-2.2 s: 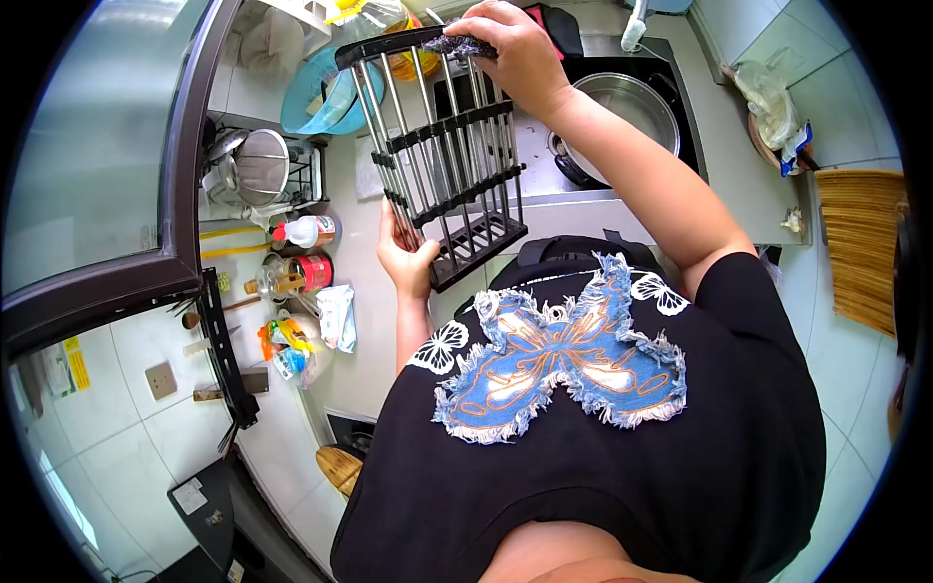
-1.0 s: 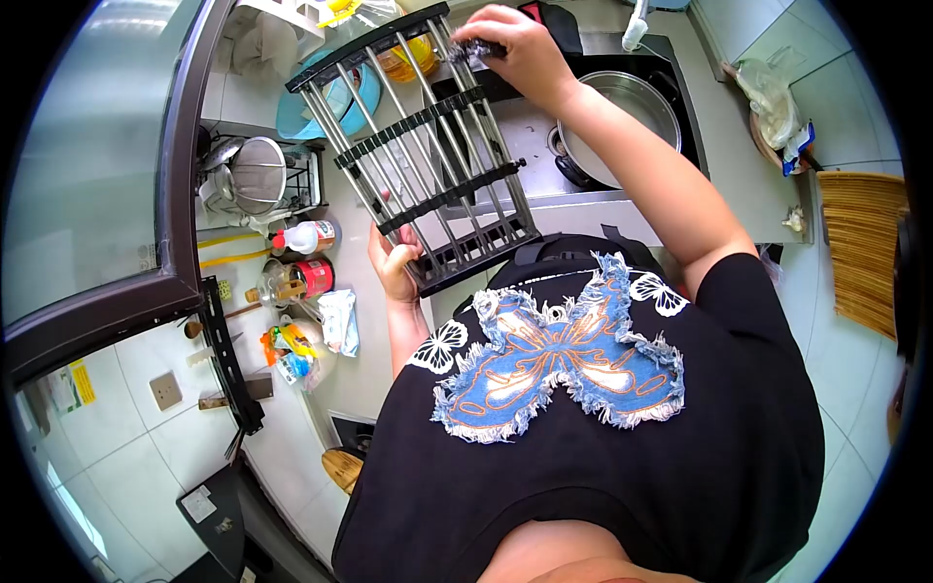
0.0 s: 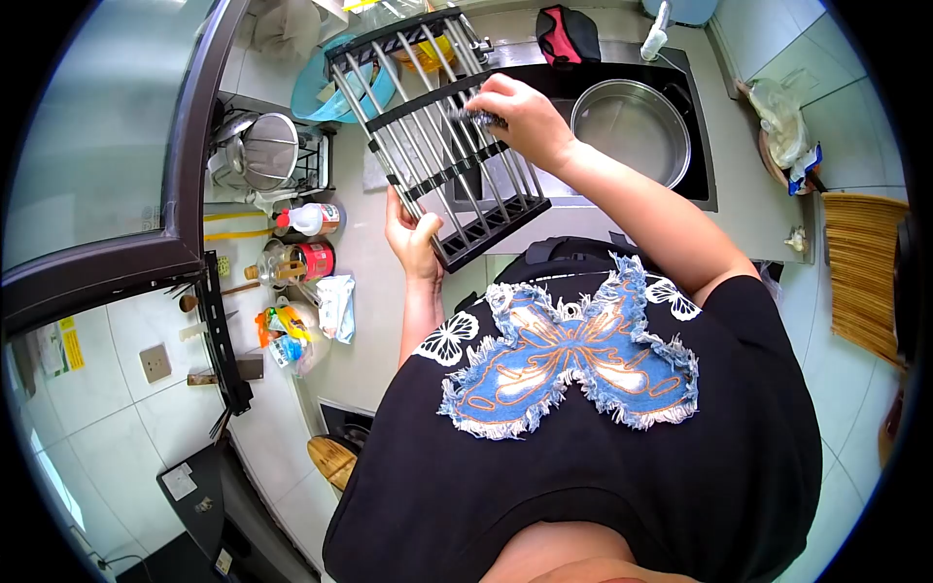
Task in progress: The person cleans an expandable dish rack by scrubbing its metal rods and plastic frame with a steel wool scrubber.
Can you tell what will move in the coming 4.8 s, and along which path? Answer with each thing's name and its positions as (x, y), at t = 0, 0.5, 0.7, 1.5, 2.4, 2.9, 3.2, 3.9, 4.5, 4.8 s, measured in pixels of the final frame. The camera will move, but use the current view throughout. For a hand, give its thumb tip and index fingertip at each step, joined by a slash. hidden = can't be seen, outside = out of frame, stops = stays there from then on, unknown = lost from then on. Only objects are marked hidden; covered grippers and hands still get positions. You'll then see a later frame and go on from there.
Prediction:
steel dish rack with black frame: (437, 140) (447, 141) (457, 134) (413, 127) (432, 127) (423, 127) (415, 126) (402, 122) (412, 123) (417, 116)
steel wool scrubber: (480, 117) (457, 106) (456, 147) (464, 154) (499, 121) (474, 138) (469, 129) (466, 154) (452, 173) (443, 171)
left hand: (434, 219)/(402, 178) (445, 213)/(412, 178) (454, 208)/(419, 170) (440, 197)/(411, 167) (458, 194)/(421, 166) (458, 192)/(419, 169) (456, 190)/(414, 166) (443, 185)/(408, 160) (445, 176)/(410, 157) (449, 177)/(411, 154)
right hand: (484, 127)/(472, 110) (467, 109)/(443, 93) (464, 138)/(443, 126) (471, 157)/(456, 143) (492, 124)/(495, 113) (466, 144)/(471, 134) (461, 138)/(455, 123) (468, 158)/(455, 143) (453, 179)/(432, 163) (446, 180)/(423, 164)

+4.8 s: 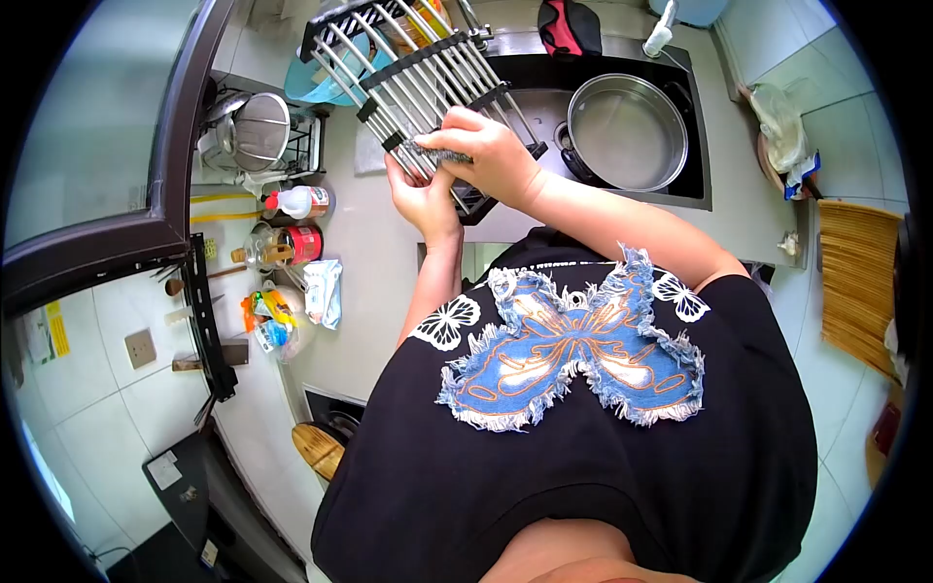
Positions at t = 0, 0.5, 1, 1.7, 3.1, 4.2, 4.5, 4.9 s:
steel dish rack with black frame: (417, 98) (414, 100) (399, 106) (393, 100) (382, 100) stops
steel wool scrubber: (442, 154) (452, 165) (475, 139) (483, 123) (494, 91) (496, 91) (494, 80) (501, 77)
left hand: (446, 161)/(408, 136) (435, 177)/(403, 149) (432, 179)/(396, 150) (432, 182)/(386, 149) (421, 182)/(374, 150) (418, 183)/(365, 153) stops
right hand: (444, 164)/(422, 147) (445, 181)/(433, 154) (469, 144)/(459, 131) (469, 125)/(472, 118) (477, 91)/(481, 85) (483, 93)/(487, 83) (481, 81)/(483, 70) (486, 77)/(488, 68)

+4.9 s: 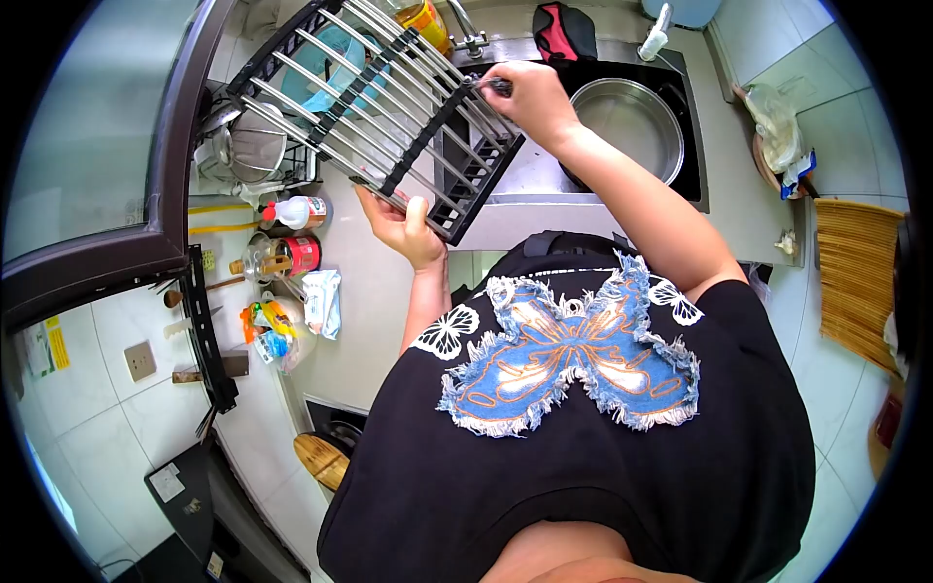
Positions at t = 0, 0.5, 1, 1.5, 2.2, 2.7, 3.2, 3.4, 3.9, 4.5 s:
steel dish rack with black frame: (376, 109) (386, 128) (402, 135) (421, 136) (391, 169) (399, 162) (430, 133) (414, 127) (389, 105) (408, 89)
steel wool scrubber: (496, 86) (503, 79) (496, 104) (506, 110) (542, 119) (553, 111) (507, 124) (479, 123) (483, 154) (471, 160)
left hand: (412, 198)/(360, 169) (415, 210)/(357, 179) (420, 213)/(357, 180) (426, 213)/(368, 176) (411, 237)/(356, 208) (412, 232)/(372, 202) (436, 194)/(405, 168) (430, 186)/(397, 160) (422, 162)/(358, 138) (437, 150)/(355, 131)
right hand: (480, 86)/(482, 77) (492, 87)/(494, 75) (489, 116)/(484, 106) (502, 125)/(501, 115) (531, 125)/(539, 116) (537, 116)/(544, 105) (510, 131)/(503, 117) (481, 130)/(471, 115) (487, 159)/(471, 150) (479, 168)/(463, 154)

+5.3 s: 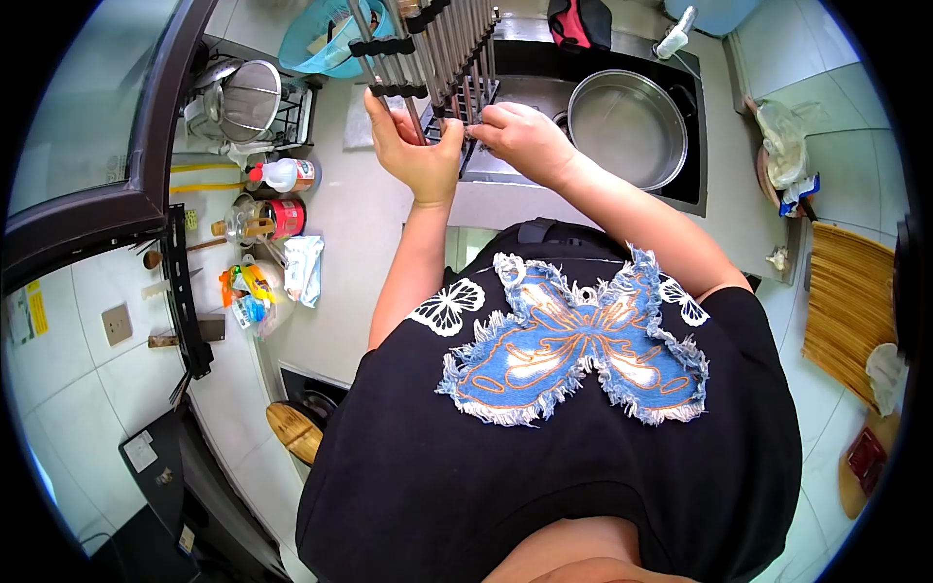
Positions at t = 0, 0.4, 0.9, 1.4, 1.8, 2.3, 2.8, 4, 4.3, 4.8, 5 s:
steel dish rack with black frame: (430, 55) (400, 50) (421, 49) (392, 49) (395, 53) (400, 59) (396, 67) (356, 74) (383, 92) (391, 90) (399, 91)
steel wool scrubber: (480, 134) (456, 147) (464, 149) (487, 113) (476, 140) (478, 124) (500, 110) (526, 91) (486, 131) (508, 113) (488, 146)
left hand: (448, 124)/(366, 91) (425, 104)/(344, 84) (438, 110)/(352, 83) (418, 104)/(333, 87) (419, 110)/(333, 91) (422, 126)/(338, 102) (421, 131)/(336, 108) (384, 142)/(334, 119) (386, 134)/(381, 137) (400, 132)/(387, 130) (406, 139)/(395, 143)
right hand: (491, 147)/(476, 133) (462, 150)/(444, 130) (465, 154)/(453, 136) (486, 125)/(469, 109) (463, 140)/(452, 128) (482, 119)/(464, 106) (495, 116)/(484, 101) (512, 88)/(505, 73) (477, 133)/(462, 117) (498, 124)/(483, 102) (487, 155)/(471, 135)

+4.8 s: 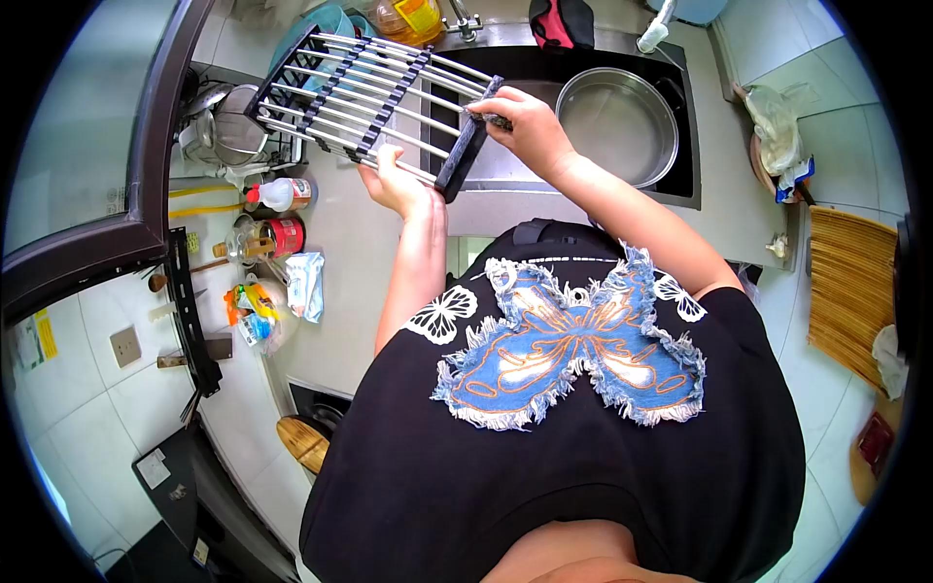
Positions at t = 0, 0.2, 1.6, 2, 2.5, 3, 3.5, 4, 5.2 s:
steel dish rack with black frame: (379, 106) (386, 107) (436, 89) (430, 99) (448, 122) (444, 130) (453, 124) (457, 120) (460, 109)
steel wool scrubber: (496, 121) (477, 156) (484, 145) (485, 147) (471, 96) (471, 100) (479, 108) (490, 105) (486, 100)
left hand: (390, 147)/(378, 145) (397, 154)/(387, 159) (435, 130)/(437, 113) (421, 129)/(418, 118) (446, 150)/(424, 119) (443, 156)/(426, 121) (447, 156)/(431, 117) (453, 152)/(436, 116) (461, 147)/(444, 108)
right hand: (486, 133)/(470, 112) (477, 164)/(459, 147) (476, 142)/(455, 135) (461, 158)/(460, 140) (466, 100)/(459, 83) (474, 109)/(467, 94) (484, 126)/(475, 112) (487, 117)/(487, 101) (469, 104)/(465, 94)

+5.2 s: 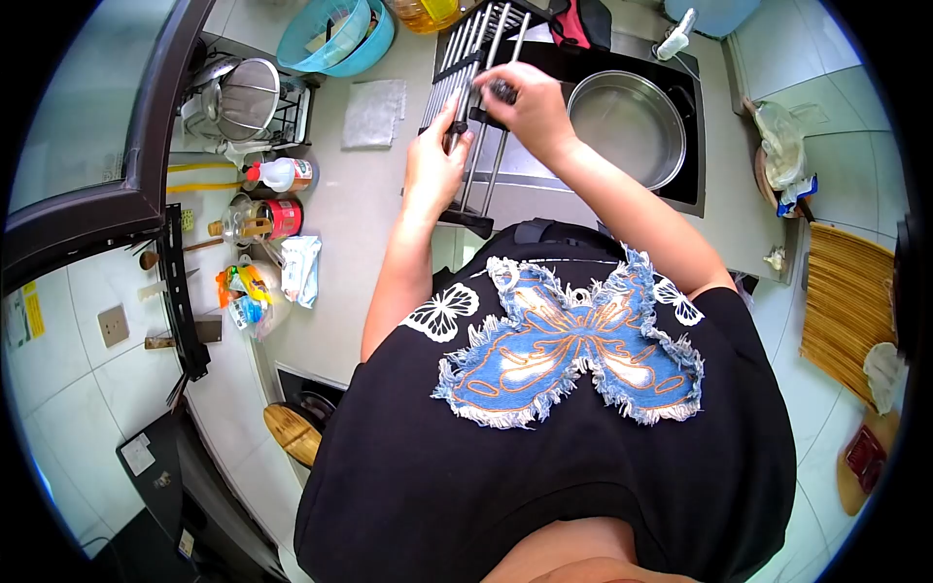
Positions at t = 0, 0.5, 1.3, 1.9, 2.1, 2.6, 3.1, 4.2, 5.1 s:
steel wool scrubber: (500, 92) (506, 103) (540, 110) (533, 102) (523, 120) (529, 119) (553, 109) (505, 123) (515, 127)
left hand: (471, 136)/(456, 97) (451, 127)/(432, 86) (455, 143)/(442, 102) (478, 168)/(498, 119) (479, 172)/(495, 126) (480, 173)/(488, 134) (477, 187)/(490, 150) (482, 190)/(508, 166) (478, 189)/(502, 161)
right hand: (483, 94)/(479, 83) (493, 105)/(489, 93) (531, 96)/(528, 88) (520, 101)/(523, 89) (516, 123)/(514, 114) (518, 124)/(517, 117) (548, 108)/(545, 100) (494, 123)/(489, 111) (508, 126)/(501, 117)

